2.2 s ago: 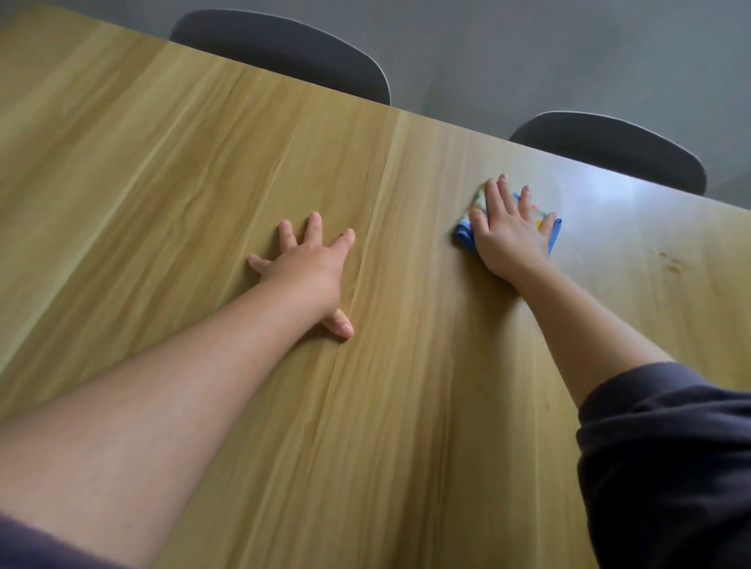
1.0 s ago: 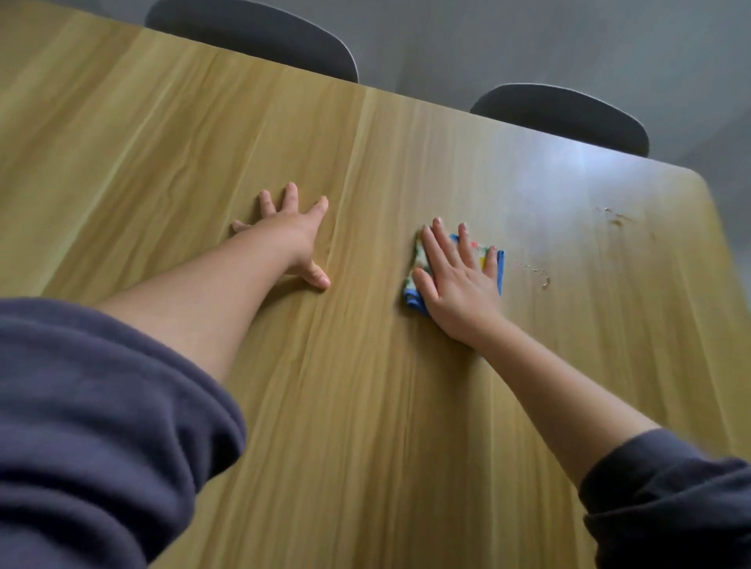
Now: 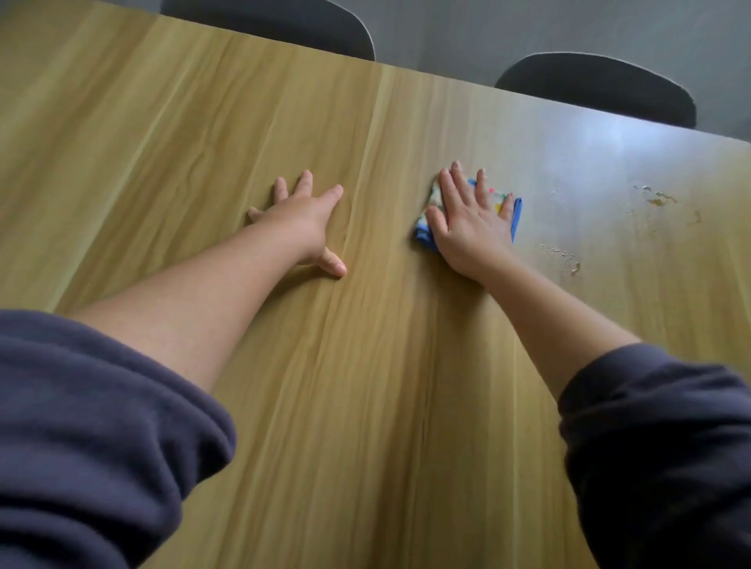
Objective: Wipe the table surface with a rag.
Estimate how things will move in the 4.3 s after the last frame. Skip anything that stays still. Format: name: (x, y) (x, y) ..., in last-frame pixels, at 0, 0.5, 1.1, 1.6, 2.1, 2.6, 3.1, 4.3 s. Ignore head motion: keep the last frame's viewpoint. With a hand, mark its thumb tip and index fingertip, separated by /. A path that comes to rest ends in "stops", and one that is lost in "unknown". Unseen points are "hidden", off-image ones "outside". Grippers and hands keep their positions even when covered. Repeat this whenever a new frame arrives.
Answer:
polka-dot rag with blue trim: (469, 216) (453, 420) (450, 396) outside outside outside (526, 490) (540, 348)
left hand: (344, 273)/(338, 185) (349, 315)/(333, 247) outside/(302, 421) outside/(301, 429) outside/(303, 429) outside/(304, 426) outside/(303, 418) (445, 346)/(439, 239)
right hand: (434, 207)/(445, 172) (404, 416)/(417, 354) (414, 379)/(439, 332) outside/(392, 567) outside/(371, 543) outside (474, 481)/(482, 410) (495, 346)/(496, 294)

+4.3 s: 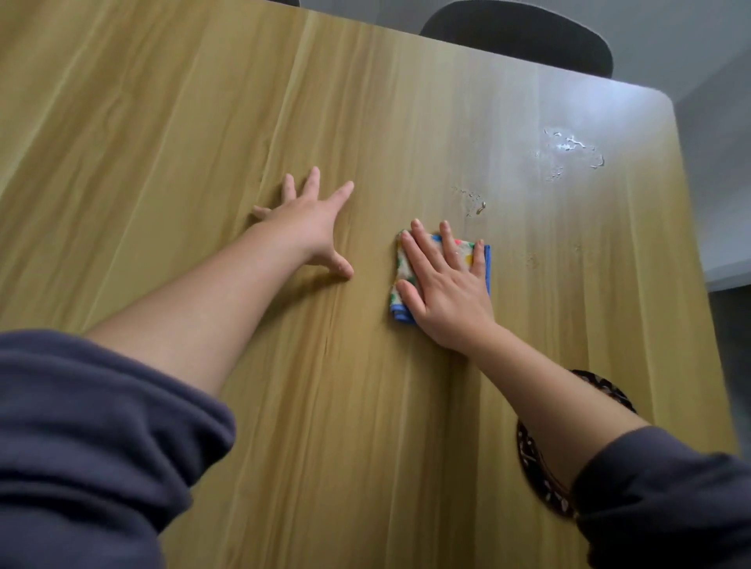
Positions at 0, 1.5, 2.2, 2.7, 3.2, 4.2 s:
polka-dot rag with blue trim: (441, 279) (497, 80) (472, 144) (495, 164) (487, 192) (452, 367)
left hand: (353, 279)/(351, 180) (351, 284)/(352, 187) (351, 282)/(352, 189) (350, 278)/(349, 187) (349, 277)/(351, 188) (337, 464)/(362, 349)
right hand: (399, 278)/(405, 233) (474, 66)/(487, 46) (443, 128)/(460, 102) (463, 157)/(472, 124) (457, 179)/(472, 149) (410, 355)/(430, 306)

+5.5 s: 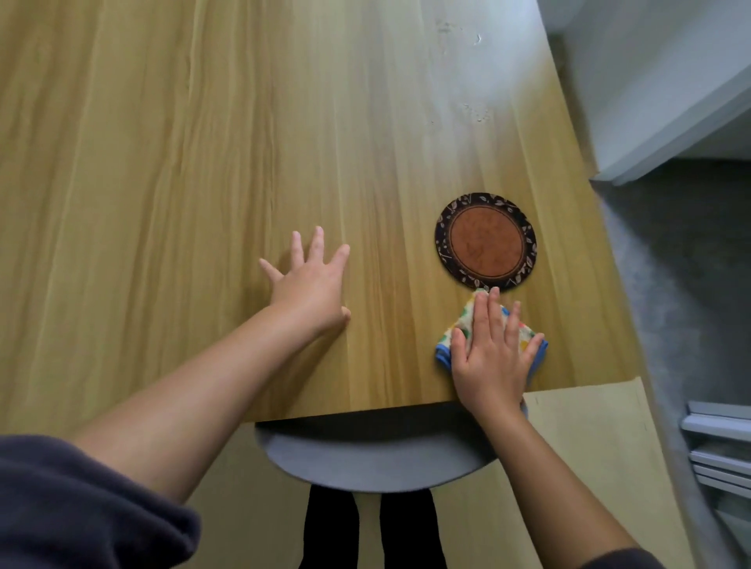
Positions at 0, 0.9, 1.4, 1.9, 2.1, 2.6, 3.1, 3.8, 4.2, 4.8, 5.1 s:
polka-dot rag with blue trim: (490, 343) (589, 304) (586, 294) (583, 294) (521, 277) (455, 208) (574, 253) (544, 134) (533, 137) (504, 255) (488, 163)
round brown trivet with dark leaf-patterned rim: (486, 241) (488, 242) (452, 314) (398, 341) stops
left hand: (349, 309)/(344, 240) (477, 248)/(441, 211) (429, 269)/(446, 260) (409, 300)/(385, 225) (408, 297)/(385, 223) (409, 296)/(386, 224) (408, 294)/(386, 222) (401, 304)/(381, 226) (399, 305)/(380, 228) (403, 297)/(382, 223) (402, 297)/(381, 223)
right hand: (459, 329)/(484, 292) (562, 289)/(587, 260) (558, 283)/(579, 252) (553, 280)/(576, 249) (491, 262)/(511, 227) (423, 202)/(435, 167) (544, 237)/(566, 211) (519, 127)/(528, 101) (507, 134)/(516, 103) (470, 267)/(464, 223) (459, 170)/(452, 138)

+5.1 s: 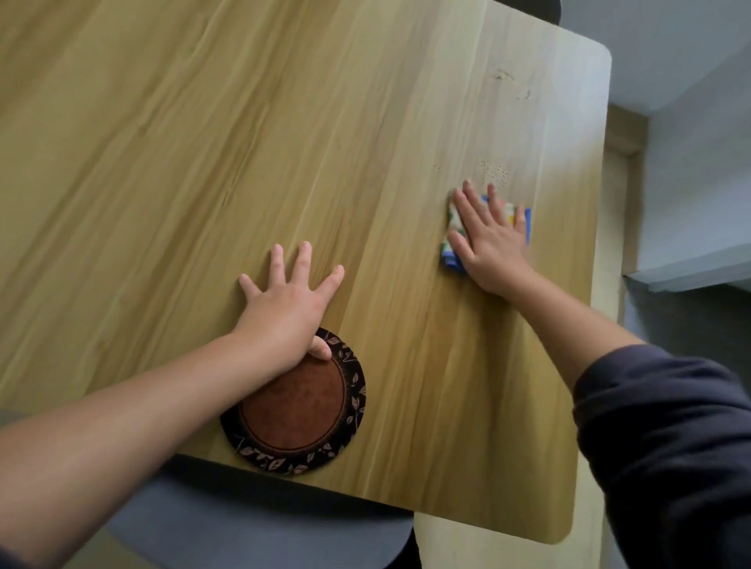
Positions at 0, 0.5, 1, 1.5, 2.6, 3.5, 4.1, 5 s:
polka-dot rag with blue trim: (486, 235) (482, 186) (404, 297) (376, 162) (439, 203) (465, 80) (484, 23) (535, 166)
left hand: (328, 350)/(338, 260) (326, 352)/(338, 263) (331, 350)/(323, 262) (330, 352)/(323, 265) (369, 262)/(348, 190) (410, 150)/(388, 76) (408, 152)/(388, 79) (409, 148)/(387, 82)
right hand: (450, 231)/(457, 193) (451, 173)/(470, 143) (368, 310)/(359, 262) (340, 167)/(334, 127) (403, 197)/(413, 159) (439, 65)/(448, 36) (463, 7)/outside (503, 159)/(511, 123)

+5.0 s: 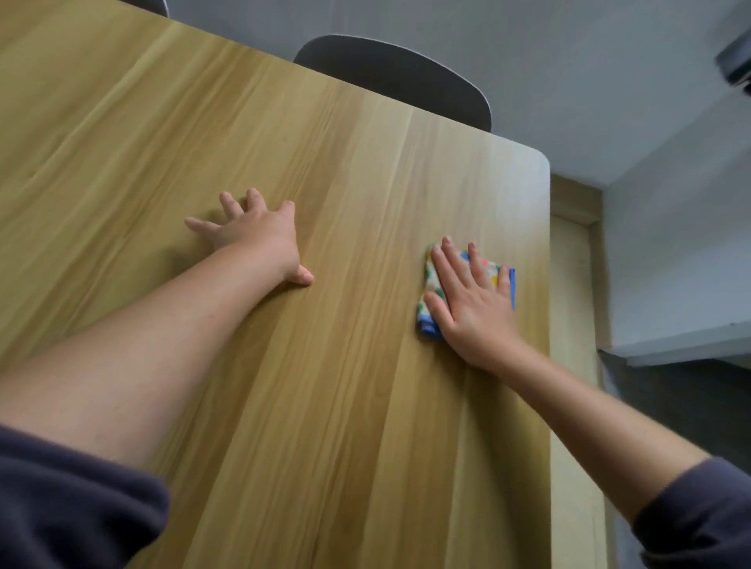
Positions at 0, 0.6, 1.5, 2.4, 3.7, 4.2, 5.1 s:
polka-dot rag with blue trim: (467, 297) (474, 183) (522, 227) outside outside outside outside
left hand: (313, 278)/(287, 202) (387, 294)/(383, 208) (384, 294)/(381, 209) outside/(281, 509) outside outside outside
right hand: (428, 289)/(437, 245) (444, 173)/(448, 145) (495, 216)/(504, 185) outside/(380, 554) outside outside outside

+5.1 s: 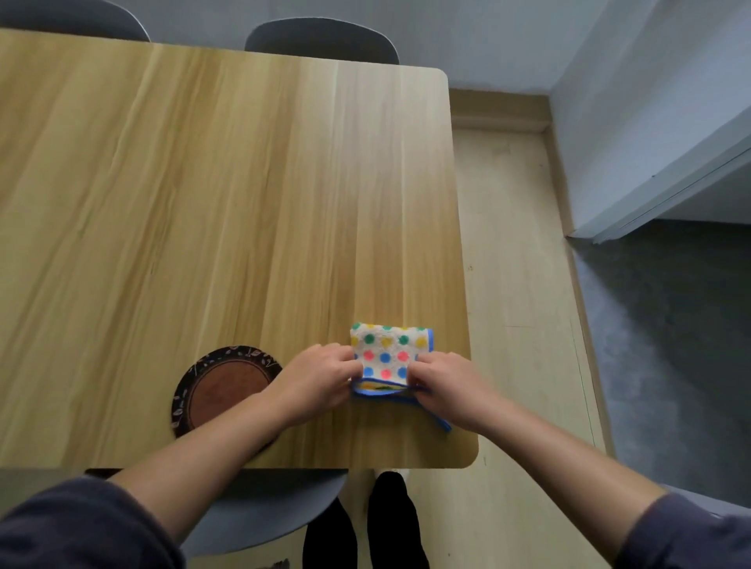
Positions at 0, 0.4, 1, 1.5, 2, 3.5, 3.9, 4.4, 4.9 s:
polka-dot rag with blue trim: (392, 359) (401, 298) (370, 258) (358, 273) (377, 304) (374, 367) (375, 363) (441, 404) (438, 349)
left hand: (356, 386)/(358, 377) (371, 235)/(374, 235) (369, 173)/(371, 170) (350, 215)/(363, 208) (326, 253)/(340, 242) (342, 344)/(343, 325) (338, 321)/(333, 294) (340, 353)/(333, 292) (342, 334)/(326, 289)
right hand: (404, 387)/(409, 383) (445, 232)/(440, 238) (421, 205)/(437, 190) (414, 254)/(413, 234) (440, 257)/(430, 235) (405, 352)/(407, 335) (357, 360)/(362, 323) (409, 403)/(416, 362) (406, 347)/(412, 310)

